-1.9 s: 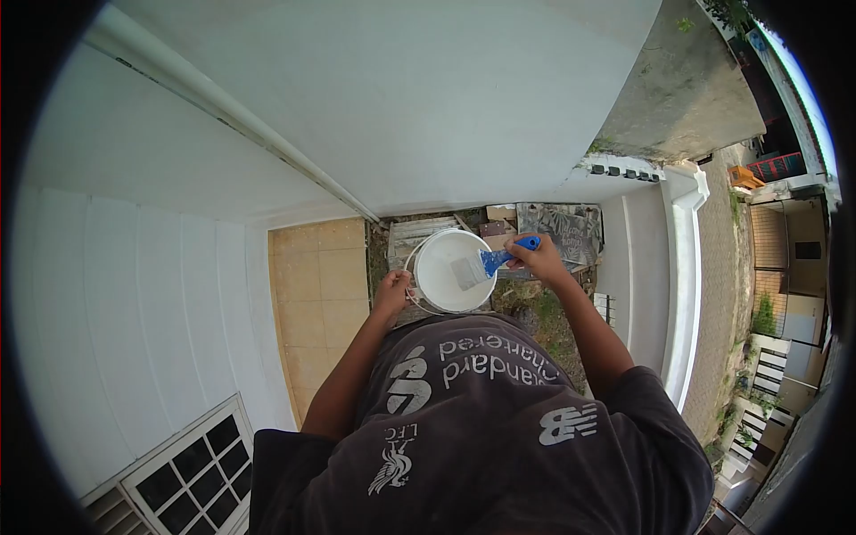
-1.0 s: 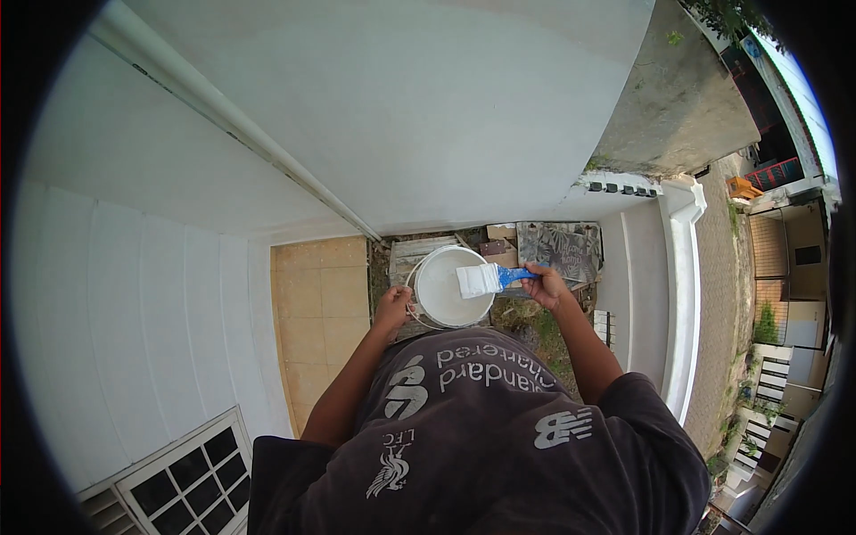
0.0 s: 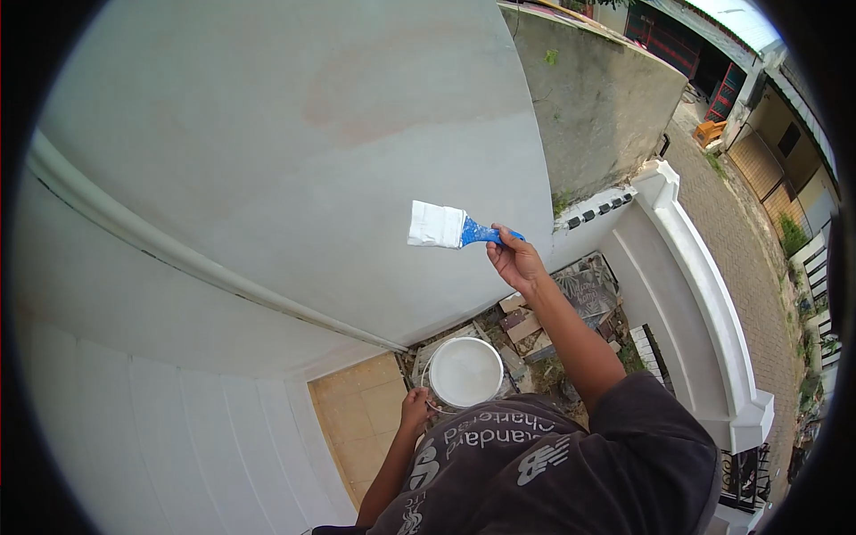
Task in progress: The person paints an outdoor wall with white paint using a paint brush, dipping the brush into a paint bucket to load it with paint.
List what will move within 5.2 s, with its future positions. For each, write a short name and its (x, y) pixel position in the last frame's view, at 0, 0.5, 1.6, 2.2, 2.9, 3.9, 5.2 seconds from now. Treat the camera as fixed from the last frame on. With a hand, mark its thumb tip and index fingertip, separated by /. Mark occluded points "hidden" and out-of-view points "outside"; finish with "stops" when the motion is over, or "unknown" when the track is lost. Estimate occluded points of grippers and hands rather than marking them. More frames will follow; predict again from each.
blue-handled paint brush: (465, 230) (511, 121) (529, 123) (399, 170) (495, 133) (349, 160) (406, 104)
right hand: (504, 229)/(495, 227) (531, 131)/(530, 127) (538, 137)/(539, 134) (423, 177)/(420, 169) (503, 151)/(504, 145) (374, 173)/(372, 165) (429, 115)/(429, 108)

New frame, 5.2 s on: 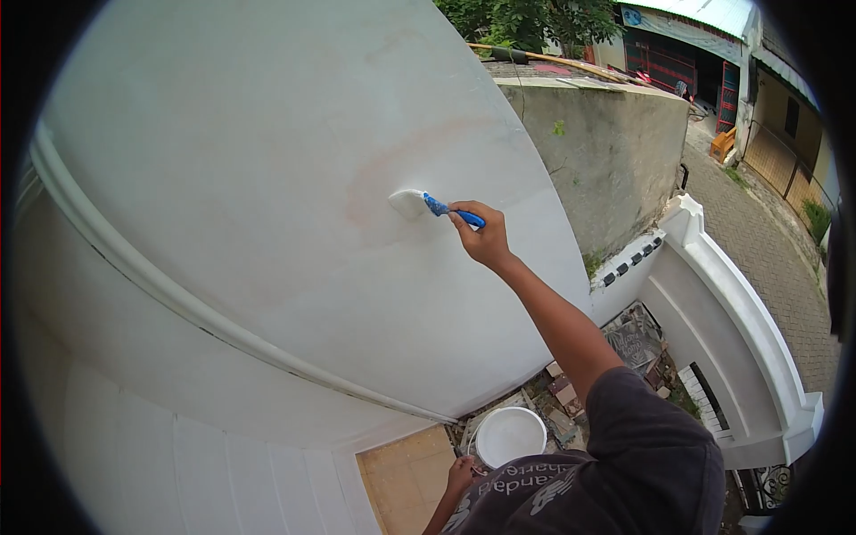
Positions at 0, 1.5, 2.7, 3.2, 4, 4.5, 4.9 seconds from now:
blue-handled paint brush: (435, 206) (501, 389) (528, 424) (538, 415) (514, 414) (480, 402) (481, 386)
white paint bucket with handle: (510, 439) (509, 437) (506, 440) (503, 441) (467, 438) (433, 432) (441, 429)
left hand: (470, 456)/(472, 457) (471, 453)/(474, 456) (472, 453)/(476, 455) (485, 447)/(490, 451) (453, 429)/(460, 431) (416, 421)/(426, 420) (410, 414)/(422, 414)
right hand: (456, 215)/(456, 208) (512, 375)/(510, 373) (536, 408)/(538, 408) (552, 394)/(550, 396) (531, 394)/(529, 394) (498, 381)/(496, 382) (504, 365)/(502, 366)

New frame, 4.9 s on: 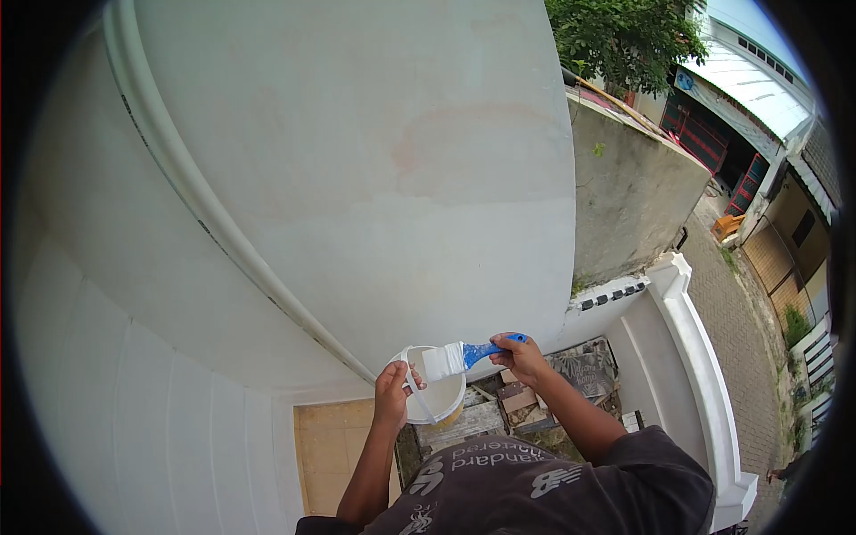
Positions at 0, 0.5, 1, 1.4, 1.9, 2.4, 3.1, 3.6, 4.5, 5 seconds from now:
blue-handled paint brush: (471, 354) (562, 149) (475, 116) (595, 128) (473, 142) (612, 103) (558, 76) (456, 80) (455, 63) (594, 45)
white paint bucket with handle: (428, 385) (416, 390) (374, 433) hidden hidden hidden hidden hidden hidden hidden
left hand: (401, 362)/(412, 366) (381, 380)/(393, 385) (347, 430)/(350, 427) (331, 434)/(333, 432) (322, 431)/(324, 429) (322, 421)/(325, 421) (323, 432)/(327, 432) (323, 432)/(327, 433) (318, 428)/(322, 430) (321, 434)/(327, 436)
right hand: (498, 338)/(495, 340) (598, 168)/(592, 164) (487, 138)/(489, 132) (601, 139)/(602, 137) (488, 159)/(490, 154) (612, 114)/(614, 111) (567, 90)/(568, 87) (472, 97)/(473, 91) (474, 75)/(475, 72) (591, 52)/(594, 50)

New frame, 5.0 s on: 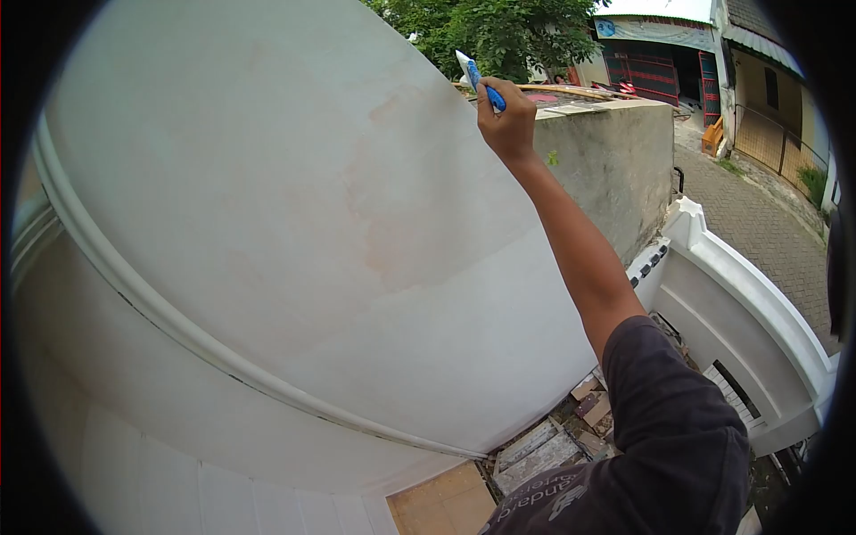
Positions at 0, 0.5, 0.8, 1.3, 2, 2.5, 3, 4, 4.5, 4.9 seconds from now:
blue-handled paint brush: (476, 78) (395, 114) (486, 58) (347, 155) (396, 152) (503, 103) (367, 246) (425, 225) (487, 189) (460, 224)
left hand: (404, 518)/(410, 519) (399, 519)/(406, 520) (402, 519)/(409, 520) (395, 520)/(403, 522) (399, 527)/(407, 529) outside outside outside outside outside
right hand: (477, 87)/(479, 82) (417, 109)/(415, 109) (491, 57)/(493, 56) (368, 148)/(366, 147) (403, 172)/(402, 166) (511, 107)/(513, 100) (386, 255)/(384, 251) (444, 229)/(442, 225) (489, 211)/(490, 205) (478, 229)/(477, 224)

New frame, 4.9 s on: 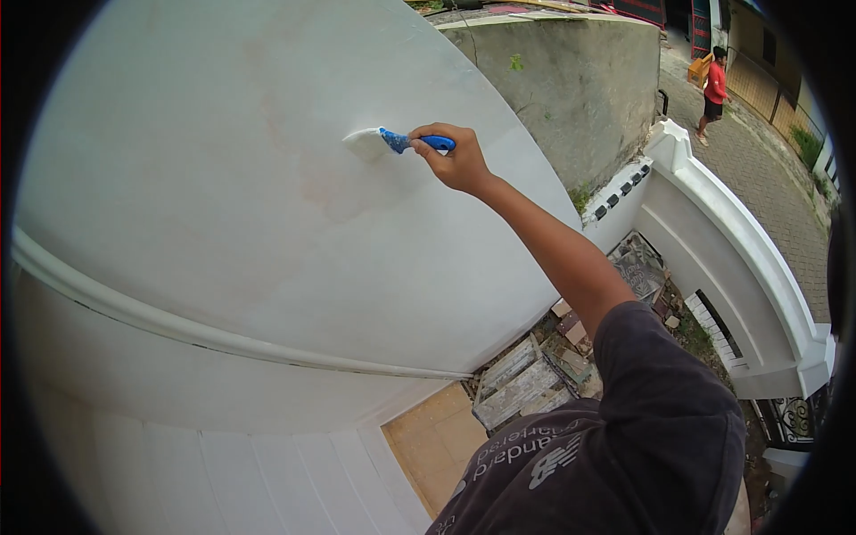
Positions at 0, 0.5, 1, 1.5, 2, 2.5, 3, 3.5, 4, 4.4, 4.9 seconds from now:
blue-handled paint brush: (396, 140) (463, 109) (426, 149) (569, 238) (554, 286) (563, 315) (528, 376) (512, 395) (524, 399) (514, 400) (522, 379)
white paint bucket with handle: hidden hidden hidden (439, 502) (423, 444) (496, 398) (516, 397) stops
left hand: (367, 503)/(379, 507) (363, 499)/(375, 504) (358, 511)/(371, 516) (396, 505)/(411, 509) (396, 453)/(407, 463) (484, 395)/(486, 403) (498, 395)/(501, 403) (477, 399)/(481, 404) stops
right hand: (419, 143)/(417, 138) (466, 129)/(465, 122) (449, 154)/(447, 150) (591, 236)/(588, 236) (582, 276)/(578, 279) (587, 299)/(584, 302) (524, 367)/(527, 367) (510, 406)/(509, 401) (523, 405)/(519, 400) (516, 403)/(514, 400) (523, 373)/(526, 370)

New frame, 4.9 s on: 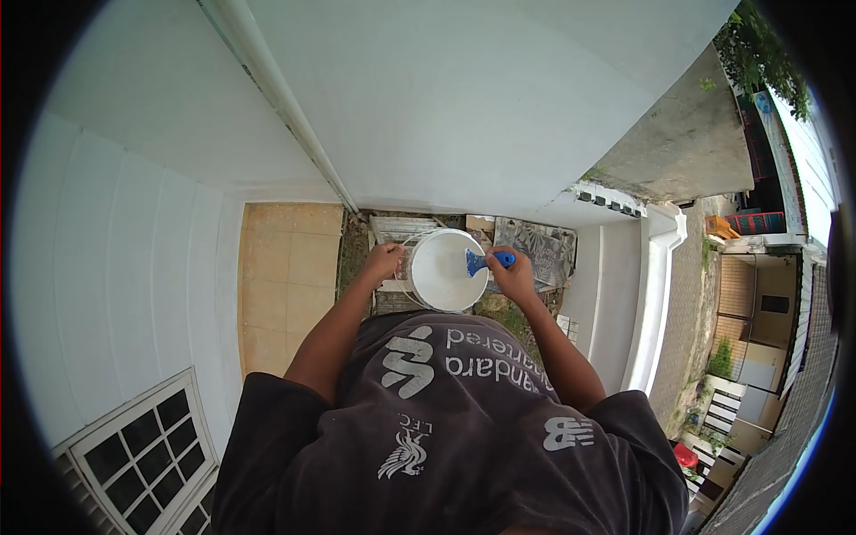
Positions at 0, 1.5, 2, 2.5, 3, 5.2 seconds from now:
right hand: (489, 257)/(490, 256) (510, 250)/(509, 251) (527, 247)/(522, 247) unknown

